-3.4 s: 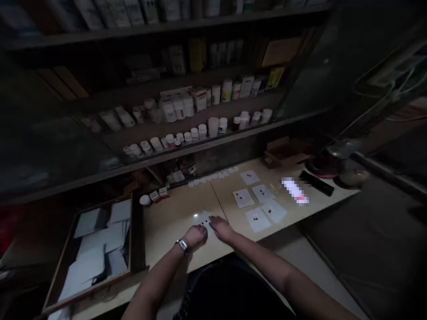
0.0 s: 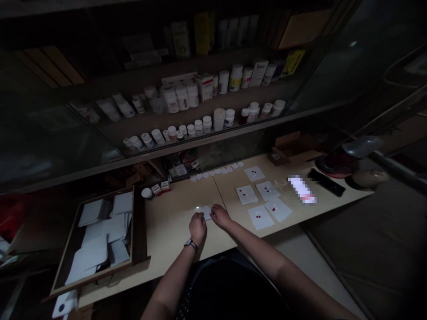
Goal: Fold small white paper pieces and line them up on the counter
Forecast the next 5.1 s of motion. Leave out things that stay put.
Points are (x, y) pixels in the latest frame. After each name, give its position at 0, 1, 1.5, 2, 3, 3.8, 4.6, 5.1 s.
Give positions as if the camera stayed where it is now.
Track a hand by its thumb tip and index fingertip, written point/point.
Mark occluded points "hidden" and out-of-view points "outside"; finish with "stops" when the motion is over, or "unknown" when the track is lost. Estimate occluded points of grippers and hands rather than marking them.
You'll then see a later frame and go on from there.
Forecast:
left hand: (202, 218)/(204, 216) (208, 226)/(208, 214) (212, 228)/(210, 214) (213, 225)/(210, 214) (210, 227)/(210, 215) (204, 228)/(208, 219) (207, 231)/(207, 232) (208, 229)/(209, 229)
right hand: (212, 214)/(212, 215) (212, 211)/(211, 211) (212, 211)/(210, 209) (213, 224)/(210, 215) stops

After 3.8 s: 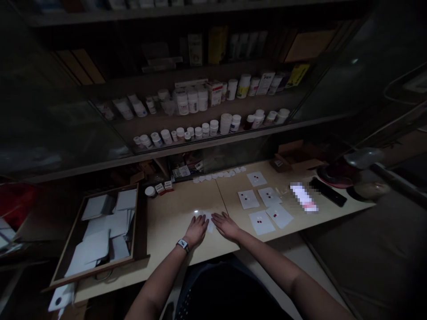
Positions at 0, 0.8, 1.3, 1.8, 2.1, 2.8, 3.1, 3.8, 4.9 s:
left hand: (204, 230)/(209, 221) (208, 232)/(208, 233) (208, 230)/(209, 231) (207, 225)/(209, 222) (206, 223)/(206, 213) (206, 226)/(204, 211) (206, 225)/(205, 213) (205, 222)/(201, 211) (204, 220)/(200, 211)
right hand: (217, 227)/(209, 221) (216, 228)/(209, 222) (215, 227)/(209, 224) (213, 224)/(209, 224) (211, 221)/(209, 222) (213, 220)/(209, 220) (213, 221)/(209, 222) (212, 219)/(210, 220) (214, 218)/(214, 219)

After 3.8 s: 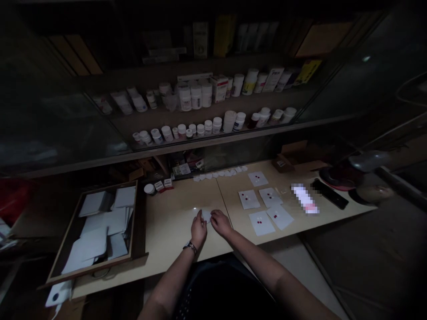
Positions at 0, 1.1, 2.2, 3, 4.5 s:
left hand: (205, 221)/(201, 210) (204, 219)/(201, 210) (207, 219)/(208, 212) (206, 217)/(208, 208) (209, 230)/(212, 220)
right hand: (212, 219)/(210, 219) (214, 217)/(214, 218) (213, 220)/(214, 220) (216, 218)/(213, 217) (207, 211)/(204, 209)

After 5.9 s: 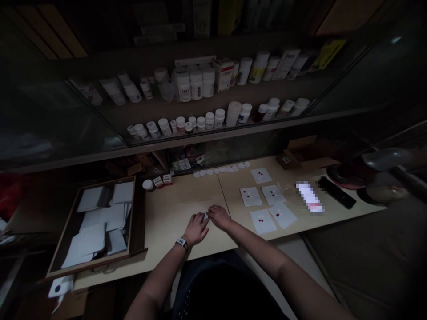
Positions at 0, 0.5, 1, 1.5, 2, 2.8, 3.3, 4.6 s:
left hand: (208, 229)/(210, 218) (209, 231)/(210, 218) (210, 230)/(211, 218) (204, 230)/(209, 218) (206, 228)/(209, 216) (211, 232)/(214, 221) (212, 234)/(213, 221) (213, 236)/(211, 221)
right hand: (208, 216)/(206, 215) (208, 215)/(206, 214) (209, 217)/(207, 214) (211, 221)/(206, 213) (210, 226)/(206, 214) (220, 209)/(216, 207) (214, 213)/(212, 214) (212, 216)/(211, 218)

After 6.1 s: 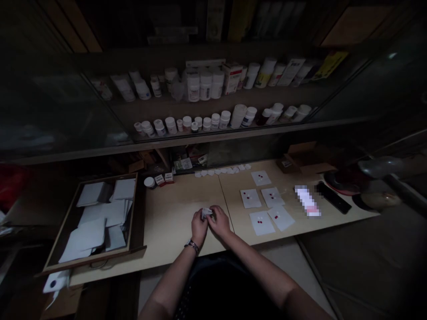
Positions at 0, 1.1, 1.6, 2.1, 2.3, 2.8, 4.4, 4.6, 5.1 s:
left hand: (205, 216)/(206, 210) (208, 216)/(205, 210) (209, 216)/(207, 212) (206, 213)/(207, 214) (210, 216)/(205, 211) (207, 212)/(206, 212) (203, 215)/(202, 211) (207, 227)/(211, 217) (210, 233)/(210, 220)

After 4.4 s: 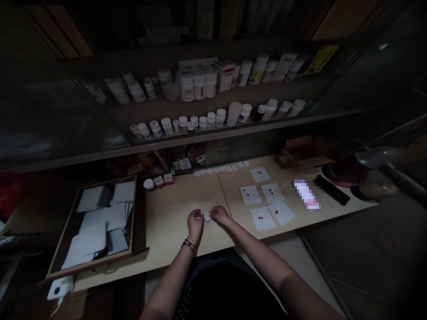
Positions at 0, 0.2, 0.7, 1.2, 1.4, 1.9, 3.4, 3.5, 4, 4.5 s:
left hand: (204, 214)/(203, 210) (208, 226)/(212, 216) (211, 231)/(212, 218) (212, 232)/(212, 217) (213, 232)/(211, 217) (213, 231)/(212, 218) (215, 237)/(214, 219) (215, 237)/(214, 220) (214, 237)/(214, 222) (209, 235)/(212, 226)
right hand: (209, 215)/(210, 216) (212, 215)/(211, 215) (213, 211)/(209, 211) (214, 214)/(212, 213) (213, 214)/(211, 215) (212, 214)/(209, 215) (214, 221)/(210, 216) (214, 221)/(209, 217) (214, 224)/(208, 218) (215, 225)/(208, 218)

